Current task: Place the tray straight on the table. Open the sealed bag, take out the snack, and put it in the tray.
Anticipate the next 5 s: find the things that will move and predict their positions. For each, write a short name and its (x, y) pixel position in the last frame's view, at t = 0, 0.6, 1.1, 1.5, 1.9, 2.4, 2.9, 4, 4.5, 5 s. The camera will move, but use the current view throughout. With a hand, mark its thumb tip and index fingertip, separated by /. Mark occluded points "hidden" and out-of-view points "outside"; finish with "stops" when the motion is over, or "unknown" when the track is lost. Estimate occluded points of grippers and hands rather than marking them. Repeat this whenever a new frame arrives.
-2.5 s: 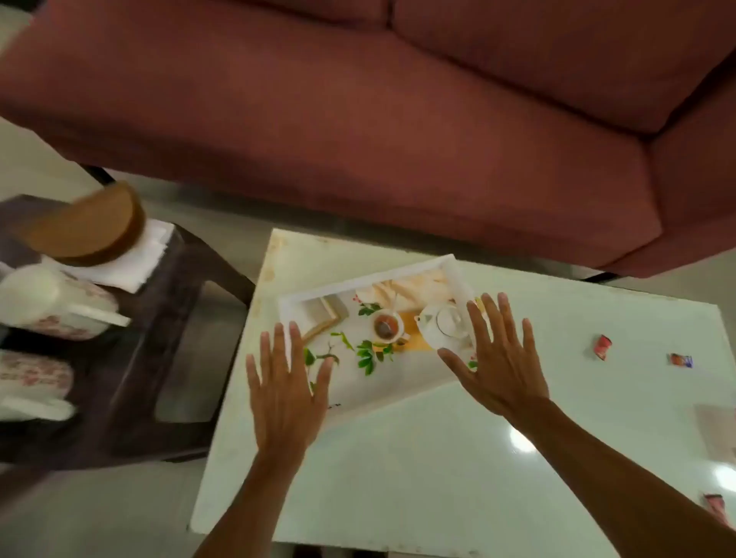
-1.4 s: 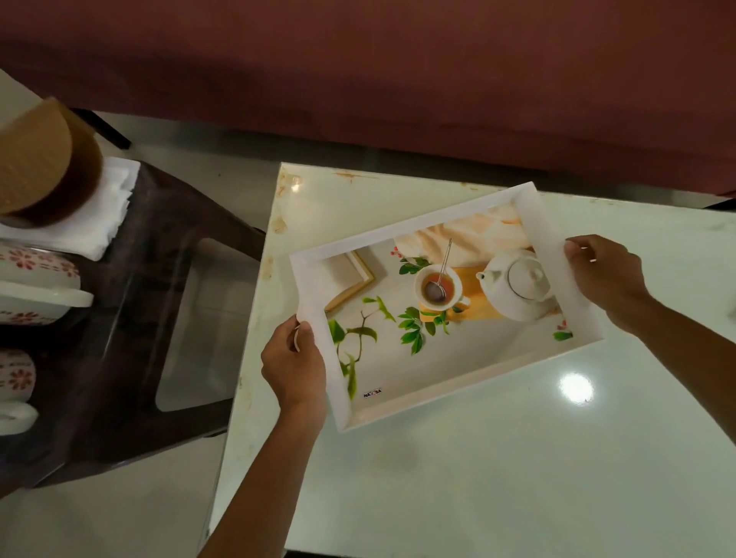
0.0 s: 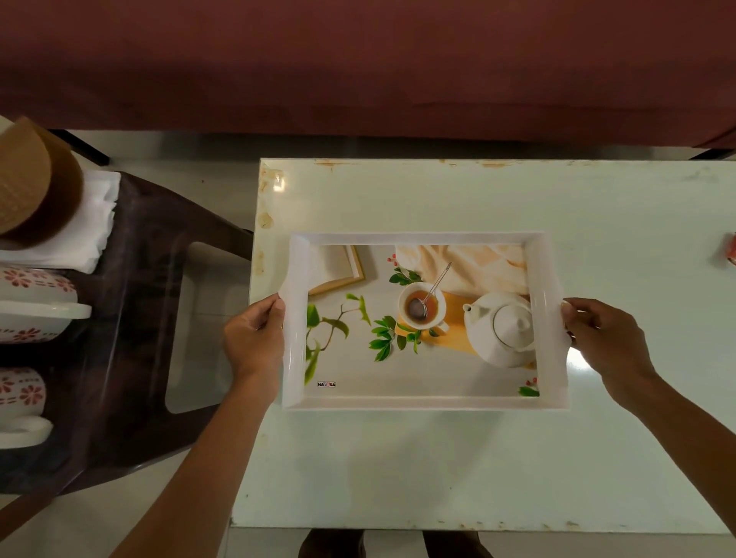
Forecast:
white printed serving tray: (423, 321) (438, 311) stops
clear zip bag with blue seal: hidden outside outside outside outside hidden (282, 287) (450, 361) (421, 340) (425, 312)
left hand: (280, 301)/(278, 294) (250, 349)/(251, 334) outside outside unknown
right hand: (565, 305)/(556, 304) (522, 321)/(537, 287) (103, 375)/(155, 273) outside outside unknown

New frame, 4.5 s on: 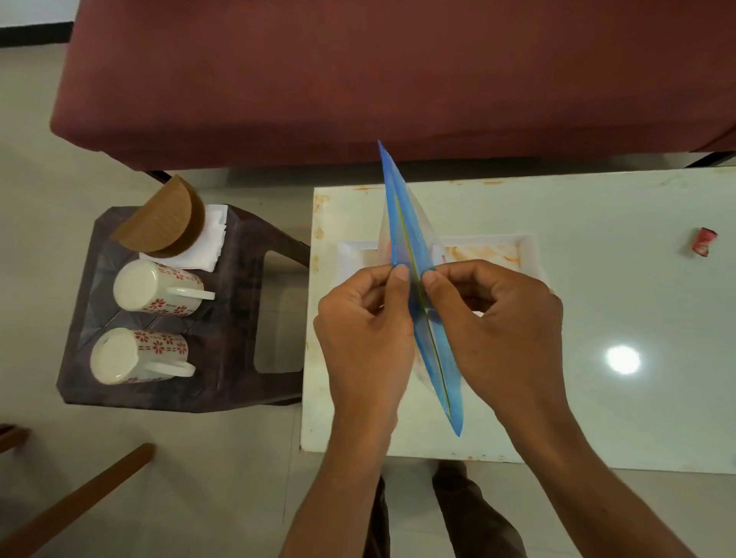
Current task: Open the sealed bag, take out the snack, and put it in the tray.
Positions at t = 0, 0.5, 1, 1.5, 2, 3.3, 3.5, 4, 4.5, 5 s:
clear zip bag with blue seal: (419, 293) (423, 281) (433, 276) (434, 275) (436, 274) (406, 306) (397, 310) (404, 312) (390, 321) (396, 323)
left hand: (408, 260)/(424, 269) (398, 257)/(419, 258) (416, 243)/(433, 248) (413, 233)/(427, 251) (411, 231)/(421, 254) (280, 256)/(303, 267) (265, 263)/(287, 274) (309, 282)/(328, 283) (285, 288)/(310, 267) (284, 296)/(310, 277)
right hand: (432, 265)/(425, 272) (435, 266)/(429, 269) (436, 234)/(437, 252) (432, 242)/(424, 261) (446, 245)/(424, 257) (525, 246)/(518, 256) (513, 247)/(507, 260) (490, 262)/(457, 258) (483, 278)/(456, 268) (468, 289)/(492, 268)

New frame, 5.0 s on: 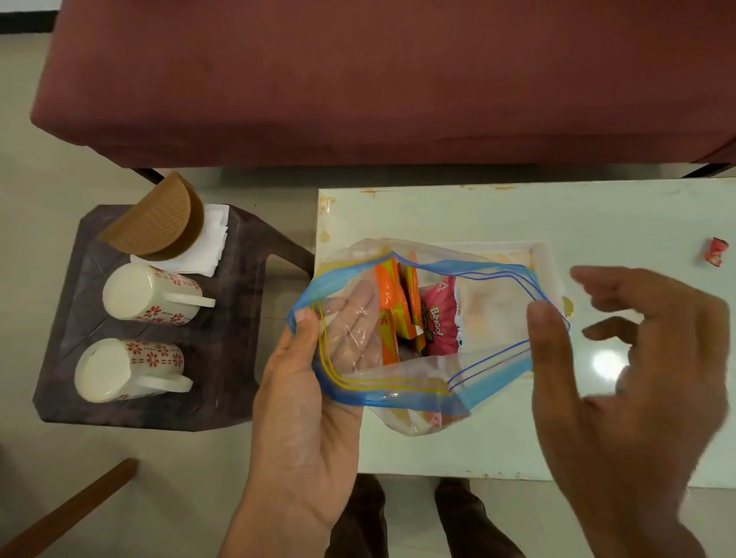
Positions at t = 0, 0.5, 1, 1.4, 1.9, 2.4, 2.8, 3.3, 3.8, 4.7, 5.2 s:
clear zip bag with blue seal: (425, 336) (427, 344) (389, 327) (359, 336) (365, 357) (429, 348) (456, 361) (452, 358) (442, 354) (412, 361) (386, 337)
orange Kurkure snack packet: (390, 297) (405, 316) (432, 315) (493, 339) (622, 308) (574, 266) (565, 259) (559, 272) (570, 271) stops
orange Kurkure snack packet: hidden hidden hidden (380, 326) (380, 326) (380, 326) (380, 326) (380, 326) (380, 326) (394, 324) (407, 323)
left hand: (312, 307)/(342, 286) (322, 312)/(374, 294) (340, 323)/(376, 295) (295, 318)/(332, 297) (263, 337)/(309, 311) (342, 339)/(378, 318) (368, 333)/(419, 363) (371, 349)/(391, 327) (348, 342)/(381, 320) (341, 363)/(364, 337) (317, 325)/(342, 307)
right hand: (538, 304)/(563, 280) (393, 331)/(401, 336) (469, 272)/(454, 295) (614, 283)/(551, 282) (640, 285)/(647, 276) (583, 243)/(588, 250) (578, 239)/(583, 245) (566, 249)/(582, 247) (645, 213)/(651, 215) (397, 335)/(398, 356) (413, 319)/(434, 331)

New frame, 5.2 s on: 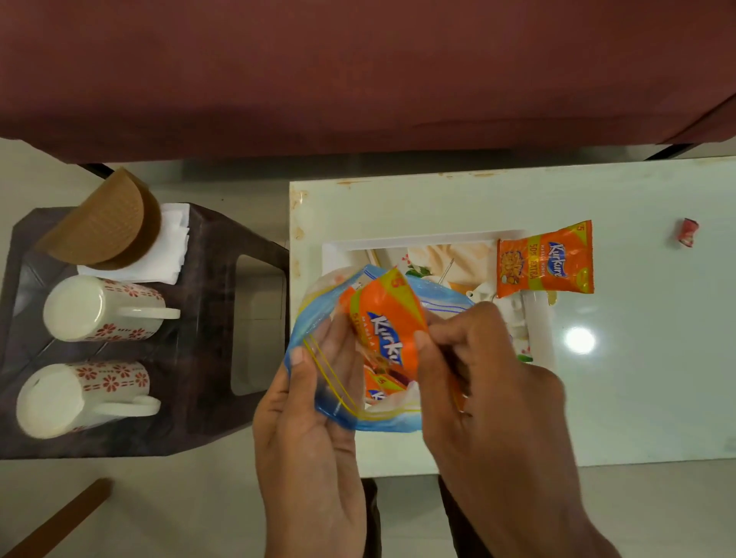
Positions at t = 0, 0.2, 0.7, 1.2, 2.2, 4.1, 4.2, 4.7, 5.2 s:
clear zip bag with blue seal: (374, 351) (384, 346) (398, 363) (394, 373) (422, 367) (421, 358) (420, 358) (418, 356) (416, 368)
orange Kurkure snack packet: (393, 328) (470, 329) (637, 330) (564, 328) (594, 312) stops
orange Kurkure snack packet: (383, 323) (383, 323) (383, 323) (383, 323) (383, 323) (564, 231) (539, 244) (517, 255) (520, 261)
left hand: (294, 344)/(322, 320) (300, 341)/(328, 314) (308, 366)/(334, 333) (306, 379)/(344, 356) (328, 363)/(362, 332) (332, 350)/(364, 328) stops

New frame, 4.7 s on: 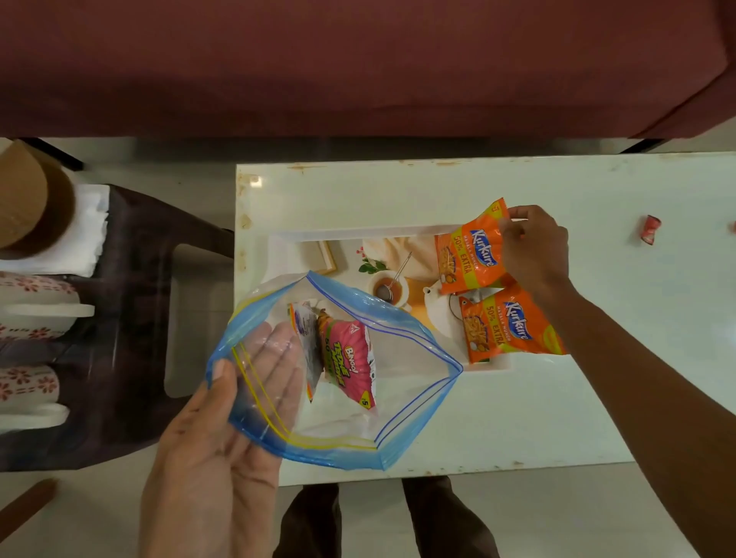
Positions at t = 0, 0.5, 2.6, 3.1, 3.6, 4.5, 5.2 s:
clear zip bag with blue seal: (333, 368) (326, 383) hidden hidden (294, 408) (311, 433) (271, 429)
pink Bingo snack packet: (348, 360) (348, 360) hidden (489, 328) (480, 324) stops
orange Kurkure snack packet: (306, 349) (306, 349) (306, 349) (306, 349) (306, 349) (302, 354) (327, 431)
right hand: (507, 213)/(509, 213) (411, 335)/(400, 339) unknown

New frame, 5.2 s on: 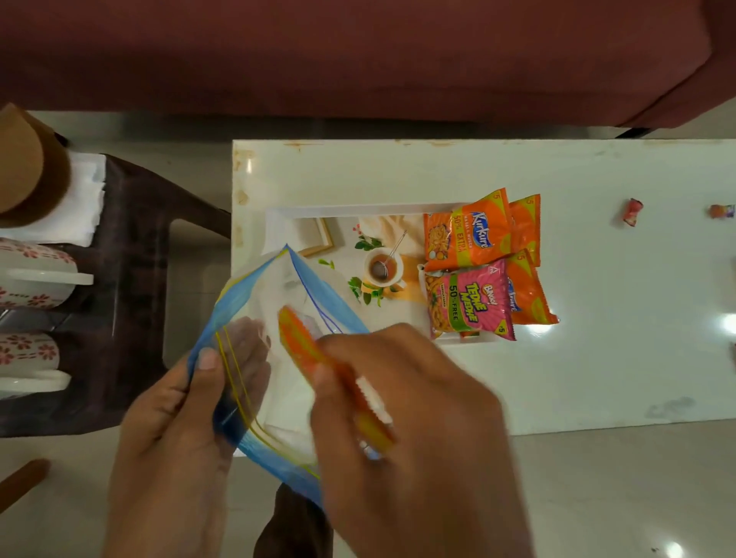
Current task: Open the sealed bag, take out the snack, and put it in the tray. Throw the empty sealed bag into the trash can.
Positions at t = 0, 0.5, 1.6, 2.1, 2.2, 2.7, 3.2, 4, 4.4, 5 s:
clear zip bag with blue seal: (282, 374) (308, 359) (304, 349) (370, 336) (391, 346) (569, 285) (669, 411) outside outside outside
orange Kurkure snack packet: (333, 377) (506, 188) (461, 240) (461, 240) (461, 240) (461, 240) (461, 240) (461, 240) (461, 240) hidden
left hand: (212, 349)/(246, 325) (215, 335)/(254, 318) (207, 316)/(246, 309) (277, 328)/(316, 304) (301, 334)/(335, 310) (523, 378)/(452, 318) (710, 446)/(612, 340) outside outside outside
right hand: (307, 393)/(299, 374) (561, 146)/(541, 156) (515, 221)/(524, 194) (407, 451)/(453, 362) (409, 448)/(471, 353) (591, 363)/(593, 336) (603, 486)/(572, 475) outside outside outside

